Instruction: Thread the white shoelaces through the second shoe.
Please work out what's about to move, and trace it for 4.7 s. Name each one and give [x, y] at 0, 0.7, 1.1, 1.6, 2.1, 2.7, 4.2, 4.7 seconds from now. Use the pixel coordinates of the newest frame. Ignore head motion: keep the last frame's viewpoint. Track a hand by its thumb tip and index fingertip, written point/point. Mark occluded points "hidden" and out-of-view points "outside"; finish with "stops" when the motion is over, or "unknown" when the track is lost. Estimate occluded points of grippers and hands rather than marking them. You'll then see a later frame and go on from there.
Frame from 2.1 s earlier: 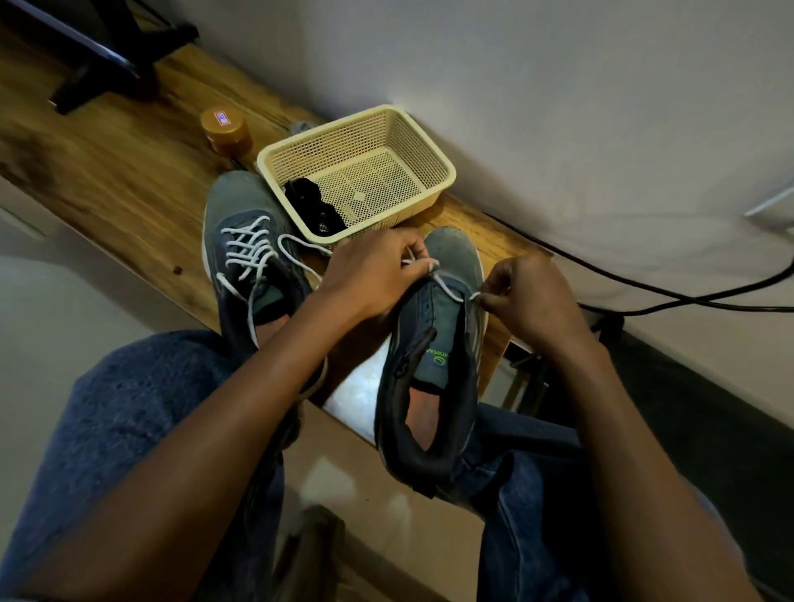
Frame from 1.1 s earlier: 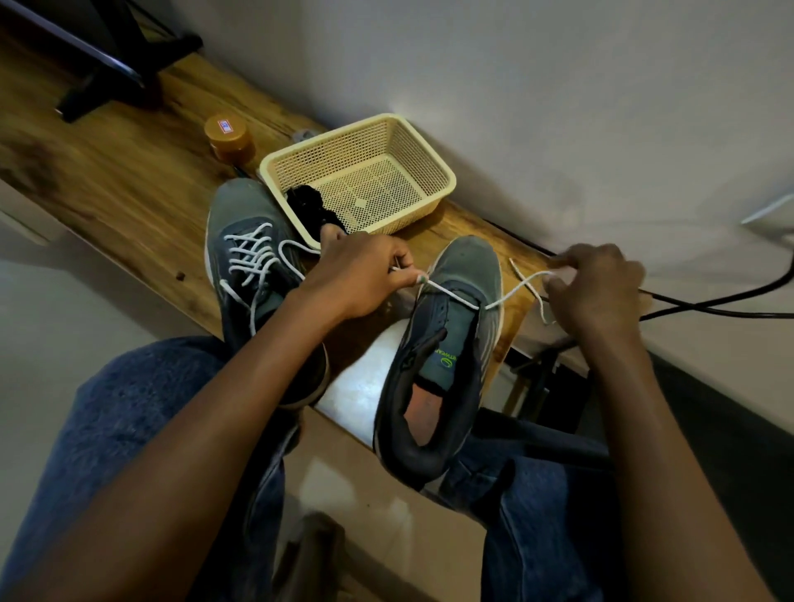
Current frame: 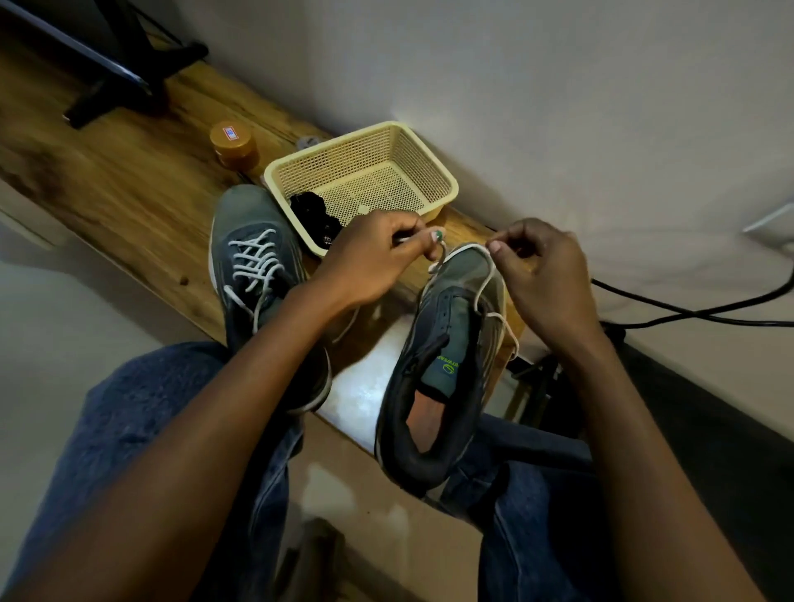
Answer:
white shoelace: [479, 252] [485, 279] [486, 272] [479, 300] [482, 276] [487, 265] [483, 275] [485, 301]
left hand: [444, 227]/[436, 256] [445, 239]/[441, 255] [440, 240]/[444, 254] [458, 267]/[473, 219] [464, 323]/[433, 290] [464, 305]/[437, 288] [449, 284]/[447, 289] [430, 253]/[426, 258]
right hand: [486, 239]/[482, 244] [495, 261]/[525, 204] [514, 248]/[509, 245] [462, 270]/[452, 262] [475, 297]/[467, 295] [461, 298]/[464, 299] [461, 300]/[464, 291] [514, 342]/[512, 323]

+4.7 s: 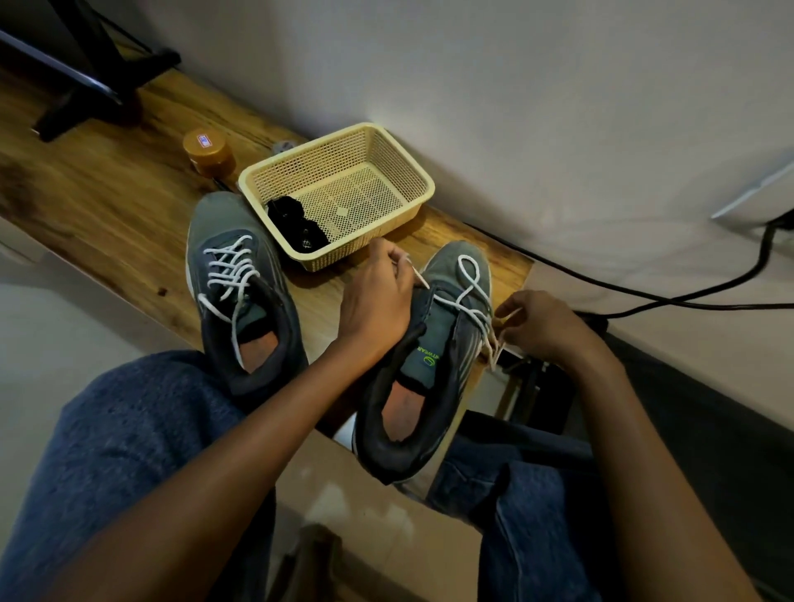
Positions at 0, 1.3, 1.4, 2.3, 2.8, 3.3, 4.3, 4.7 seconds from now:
grey sneaker: [424, 359] [411, 342] [413, 343] [420, 345] stops
white shoelace: [464, 298] [439, 277] [445, 279] [453, 287] [449, 285] [450, 289] [434, 288] [436, 288]
left hand: [406, 252]/[403, 257] [412, 263]/[411, 248] [412, 258]/[404, 252] [377, 214]/[377, 211] [402, 238]/[393, 238] [424, 270]/[421, 257] [401, 252]/[392, 250] [406, 250]/[399, 256]
right hand: [496, 337]/[493, 319] [439, 303]/[453, 314] [442, 305]/[456, 312] [454, 312]/[468, 318] [456, 313]/[473, 318] [452, 315]/[471, 320] [514, 311]/[521, 313] [469, 287]/[481, 292]

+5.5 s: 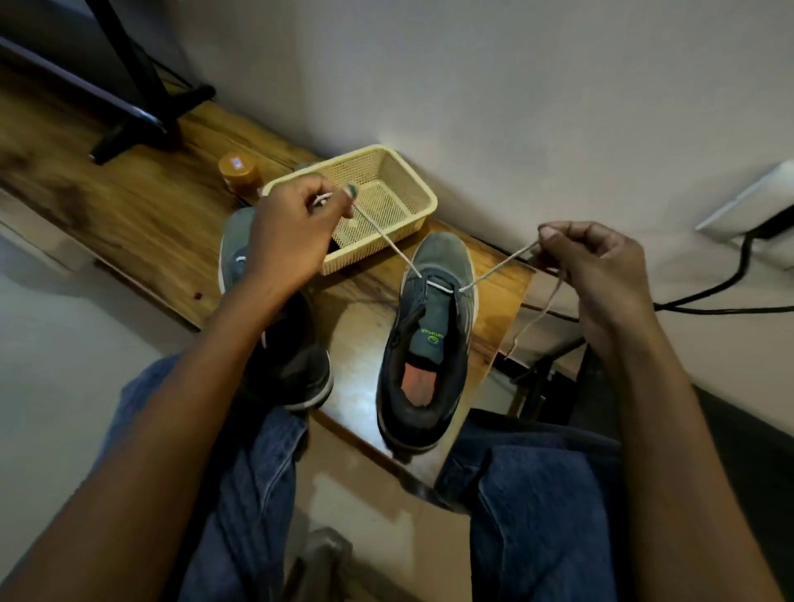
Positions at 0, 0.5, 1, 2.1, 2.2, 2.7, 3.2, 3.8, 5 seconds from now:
grey sneaker: [428, 339] [428, 339] [428, 339] [428, 339] [428, 339] [425, 341] [429, 343] [428, 344] [451, 355]
white shoelace: [439, 287] [450, 301] [464, 315] [449, 316] [449, 303] [438, 285] [439, 288] [437, 286] [454, 294]
left hand: [354, 184]/[355, 210] [364, 25]/[358, 68] outside outside outside [424, 267]/[413, 258] [410, 269]/[406, 276] [376, 263]/[377, 265] [406, 304]/[411, 317]
right hand: [545, 233]/[541, 228] [772, 87]/[728, 73] outside [606, 50]/[597, 28] [535, 188]/[527, 183] [461, 287]/[456, 286] [459, 286]/[454, 276] [465, 288]/[454, 279] [473, 351]/[475, 352]

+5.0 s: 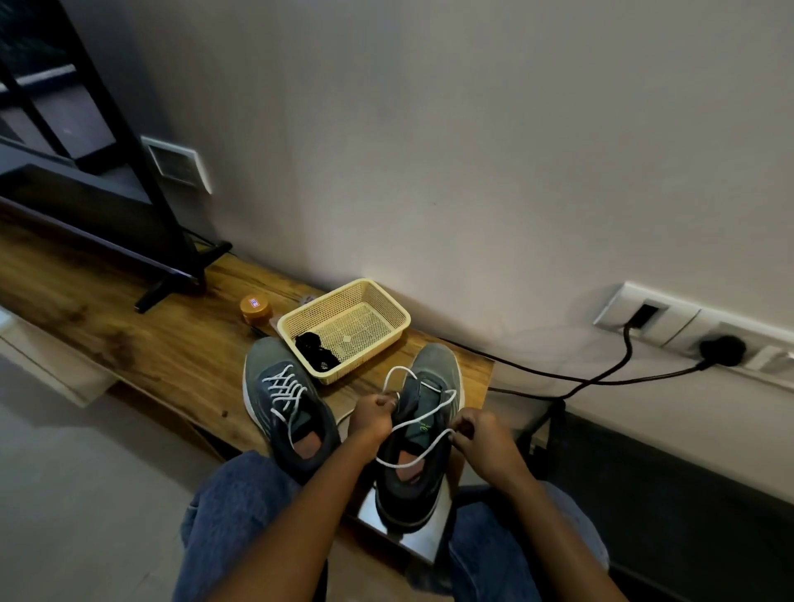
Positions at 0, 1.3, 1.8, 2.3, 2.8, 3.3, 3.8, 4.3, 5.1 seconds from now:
grey sneaker: [419, 436] [419, 436] [419, 436] [419, 436] [419, 436] [419, 436] [429, 439] [414, 452] [410, 443]
white shoelace: [431, 392] [450, 403] [463, 406] [488, 364] [496, 349] [473, 331] [469, 305] [441, 306] [431, 291]
left hand: [395, 403]/[400, 414] [402, 393]/[402, 399] [475, 294]/[482, 289] [535, 231]/[541, 221] [559, 209]/[570, 186] [521, 173]/[525, 161] [534, 103]/[541, 94] [492, 120]/[497, 111] [474, 105]/[479, 92]
right hand: [450, 437]/[450, 438] [469, 419]/[472, 420] [506, 317]/[515, 313] [556, 228]/[542, 220] [577, 185]/[627, 167] [472, 377]/[461, 373] [418, 455]/[422, 412] [428, 394]/[422, 403] [416, 389]/[423, 392]

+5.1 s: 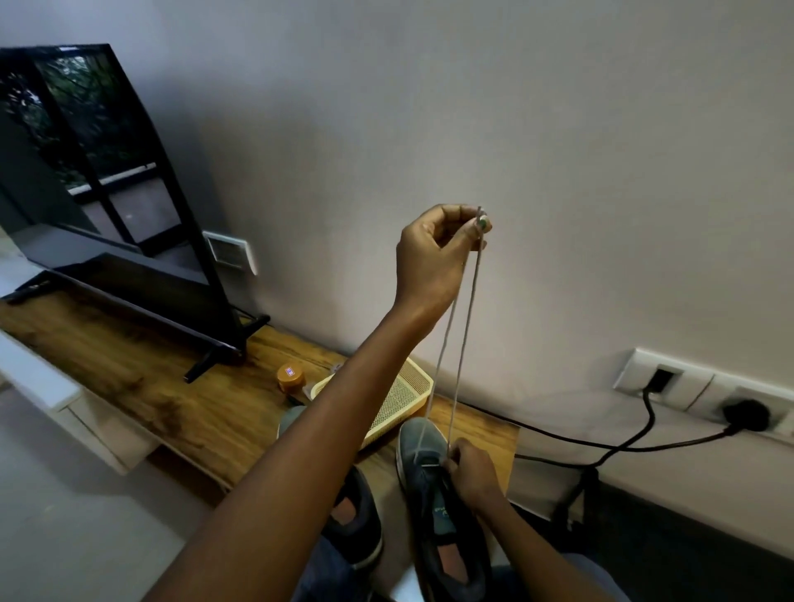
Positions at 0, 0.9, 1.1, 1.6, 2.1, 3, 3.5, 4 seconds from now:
grey sneaker: [439, 511] [442, 530] [442, 530] [442, 530] [442, 530] [431, 504] [439, 504] [445, 531]
left hand: [477, 220]/[480, 212] [480, 232]/[477, 219] [478, 236]/[475, 223] [477, 233]/[475, 223] [478, 225]/[478, 218] [489, 215]/[486, 210] [502, 210]/[504, 207] [481, 229]/[487, 224]
right hand: [442, 456]/[449, 459] [488, 253]/[482, 250] [493, 247]/[483, 247] [485, 250]/[478, 244] [458, 291]/[451, 284] [401, 508]/[430, 455] [415, 473]/[436, 455] [495, 242]/[492, 223]

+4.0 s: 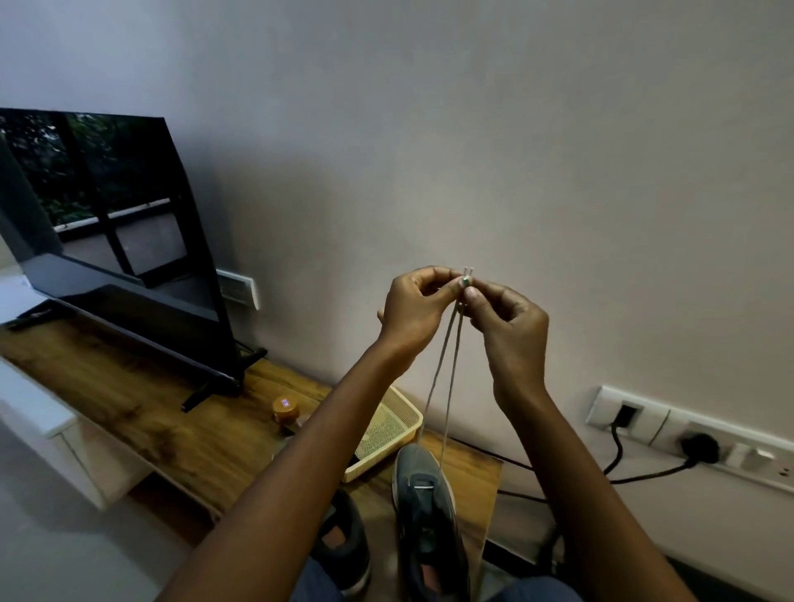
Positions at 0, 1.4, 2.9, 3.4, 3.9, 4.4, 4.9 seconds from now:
white shoelace: [443, 390] [417, 483] [404, 481] [405, 480] [421, 487] [421, 483] [418, 480]
left hand: [462, 279]/[466, 275] [405, 504]/[412, 493] [402, 501]/[412, 493] [397, 476]/[401, 488] [398, 468]/[399, 476] [405, 470]/[407, 450] [377, 452]/[372, 450]
right hand: [472, 290]/[470, 274] [423, 484]/[424, 485] [416, 490]/[416, 495] [411, 485]/[409, 488] [424, 505]/[426, 479] [425, 501]/[430, 479] [427, 497]/[441, 470]

